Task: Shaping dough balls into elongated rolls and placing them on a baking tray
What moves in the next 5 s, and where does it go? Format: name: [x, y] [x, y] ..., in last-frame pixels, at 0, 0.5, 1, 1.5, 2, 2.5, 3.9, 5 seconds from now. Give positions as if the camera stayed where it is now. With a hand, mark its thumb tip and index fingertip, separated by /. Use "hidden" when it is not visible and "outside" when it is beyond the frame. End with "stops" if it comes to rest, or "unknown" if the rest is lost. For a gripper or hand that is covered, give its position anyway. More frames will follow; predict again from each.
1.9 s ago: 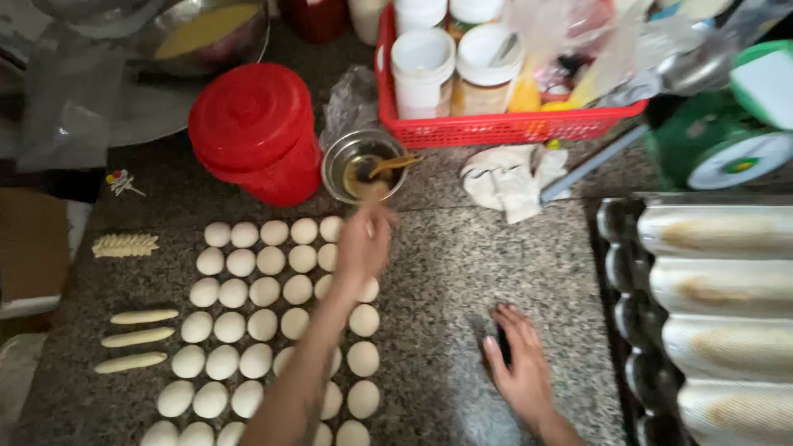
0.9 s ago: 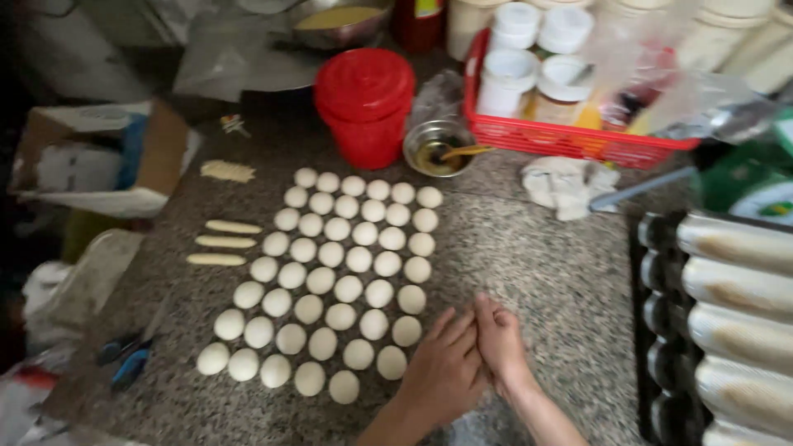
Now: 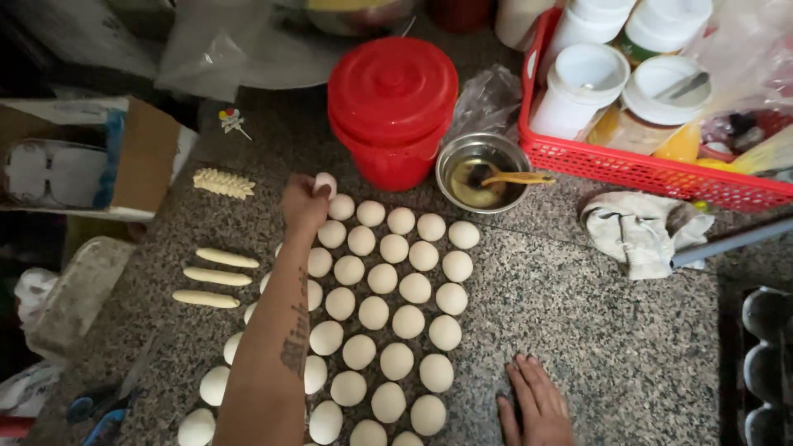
white dough piece: [323, 186] [487, 399] outside outside outside outside outside outside
left hand: [324, 183]/[315, 182] [470, 386]/[473, 351] [542, 441]/[544, 438] outside outside outside outside outside/[547, 444]
right hand: [501, 397]/[510, 365] [512, 402]/[504, 375] outside outside outside outside outside outside

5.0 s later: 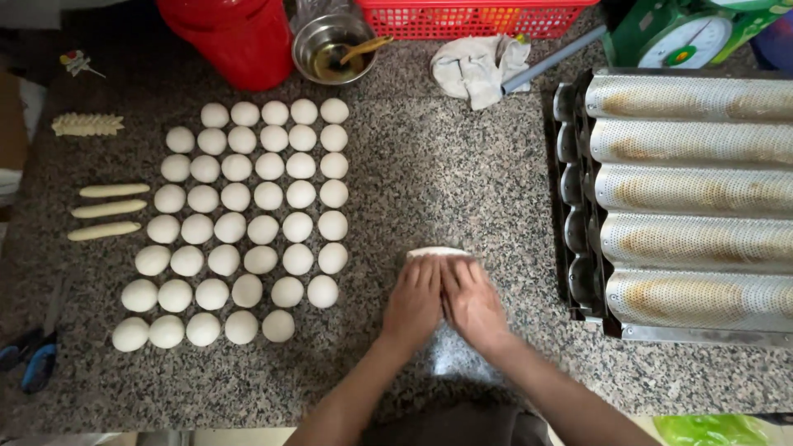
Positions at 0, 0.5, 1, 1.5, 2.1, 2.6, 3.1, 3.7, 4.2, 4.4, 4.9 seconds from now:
white dough piece: [439, 254] [438, 252] [436, 258] [438, 260] [437, 266] [437, 272] [437, 272] [440, 287] [434, 273] [431, 268] [439, 306]
left hand: [438, 289]/[439, 256] [438, 287]/[438, 257] [439, 292]/[438, 263] [439, 298]/[436, 266] [438, 304]/[437, 275] [436, 316]/[438, 282] [437, 309]/[436, 276] [432, 232]/[431, 226] [436, 308]/[418, 272] [442, 225]/[426, 192] [448, 318]/[432, 278]
right hand: [444, 294]/[440, 265] [445, 295]/[442, 266] [443, 293]/[441, 267] [448, 293]/[442, 270] [447, 303]/[439, 275] [442, 309]/[440, 282] [445, 307]/[439, 278] [436, 240]/[439, 226] [437, 307]/[440, 270] [435, 224]/[452, 193] [443, 314]/[448, 279]

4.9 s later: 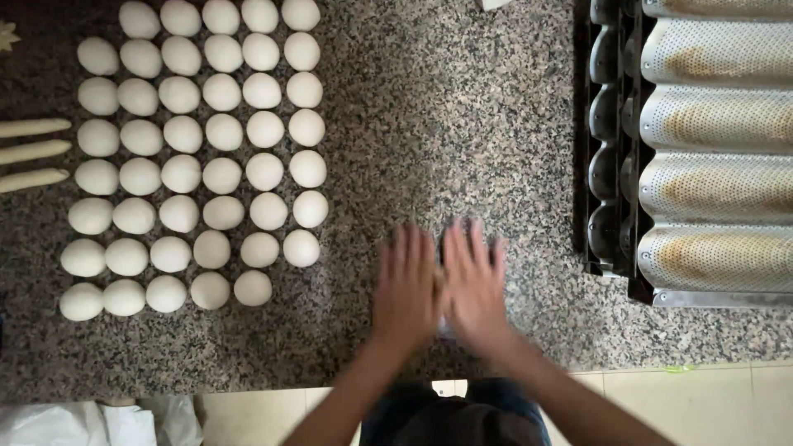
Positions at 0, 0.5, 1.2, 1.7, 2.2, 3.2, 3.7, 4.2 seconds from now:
white dough piece: [438, 262] [447, 308] [450, 311] [447, 269] [444, 230] [500, 295] [703, 111] [710, 5]
left hand: [449, 277]/[431, 232] [466, 356]/[446, 294] [458, 353]/[447, 301] [456, 241]/[448, 198] [457, 181]/[438, 145] [476, 307]/[484, 279] [649, 140]/[669, 108] [663, 26]/[675, 5]
right hand: [443, 272]/[448, 231] [442, 340]/[444, 292] [446, 351]/[449, 303] [449, 244]/[448, 201] [449, 182]/[459, 145] [514, 309]/[511, 292] [730, 126]/[720, 97] [738, 13]/[729, 0]

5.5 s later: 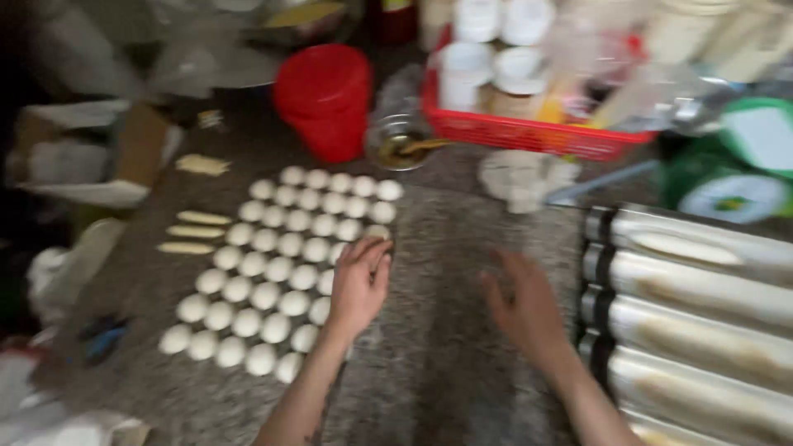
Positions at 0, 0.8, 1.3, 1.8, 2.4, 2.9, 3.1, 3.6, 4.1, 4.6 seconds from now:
white dough piece: [292, 176] [301, 181] [371, 264] [409, 325] [459, 339] [439, 344] [438, 360] [442, 335] stops
left hand: [387, 256]/[393, 243] [303, 174]/[298, 184] [364, 257]/[373, 240] [402, 297]/[406, 320] [447, 340]/[451, 361] [416, 319]/[443, 354] [431, 324]/[452, 357] [449, 355]/[458, 343] [424, 370]/[435, 348] [435, 363]/[441, 335]
right hand: [489, 276]/[493, 252] [406, 362]/[414, 304] [400, 295]/[403, 280] [411, 327]/[415, 327] [483, 314]/[455, 351] [425, 323]/[423, 348] [451, 322]/[439, 344] [512, 330]/[506, 333] [447, 381]/[447, 354] [446, 366]/[442, 344]

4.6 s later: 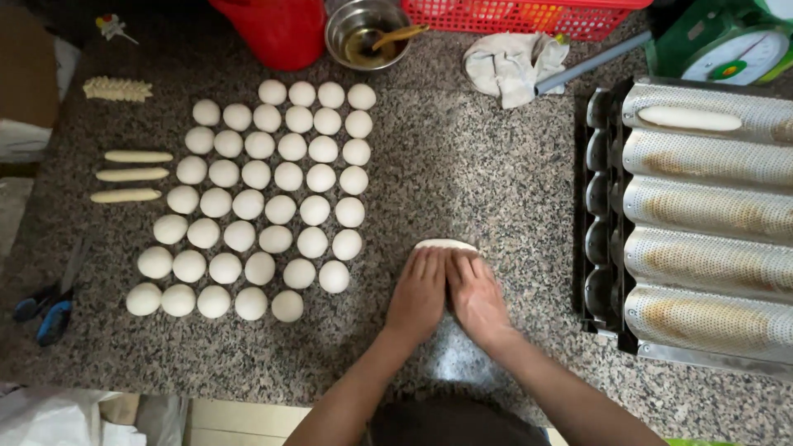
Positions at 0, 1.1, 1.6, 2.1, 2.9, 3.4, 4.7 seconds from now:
white dough piece: [446, 247] [446, 257] [443, 261] [444, 262] [444, 266] [443, 269] [440, 332]
left hand: [442, 281]/[445, 253] [443, 298]/[444, 268] [441, 300]/[441, 270] [442, 296]/[443, 267] [440, 304]/[440, 277] [441, 312]/[440, 283] [449, 371]/[431, 322]
right hand: [453, 282]/[445, 261] [449, 299]/[446, 271] [445, 306]/[442, 277] [450, 307]/[446, 279] [447, 310]/[444, 286] [447, 312]/[444, 288] [440, 367]/[428, 324]

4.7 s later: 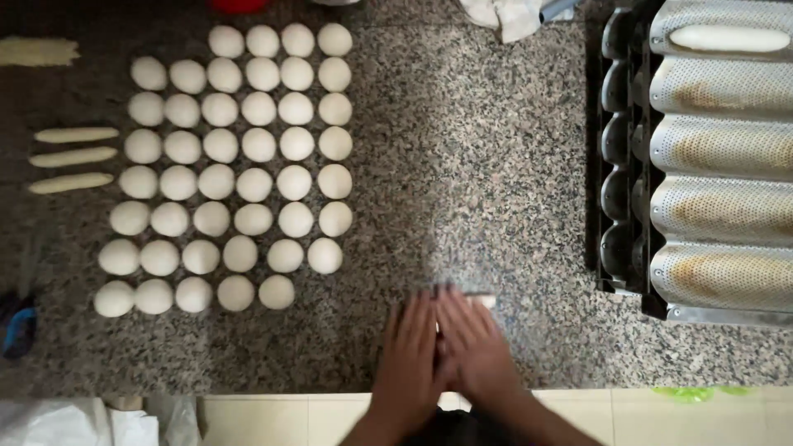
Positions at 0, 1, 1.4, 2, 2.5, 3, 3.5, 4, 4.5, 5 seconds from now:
white dough piece: [446, 304] [454, 304] [457, 304] [456, 288] [457, 244] [458, 298] [514, 310] outside outside outside
left hand: [458, 344]/[436, 294] [456, 230]/[435, 186] [470, 341]/[457, 288] [466, 300]/[457, 252] [473, 202]/[455, 167] [434, 302]/[435, 266] [506, 334]/[511, 298] [770, 243]/[782, 204] outside outside
right hand: [448, 339]/[433, 296] [452, 228]/[466, 189] [456, 330]/[456, 287] [456, 298]/[459, 253] [465, 199]/[481, 167] [479, 322]/[483, 278] [546, 319]/[534, 292] outside outside outside

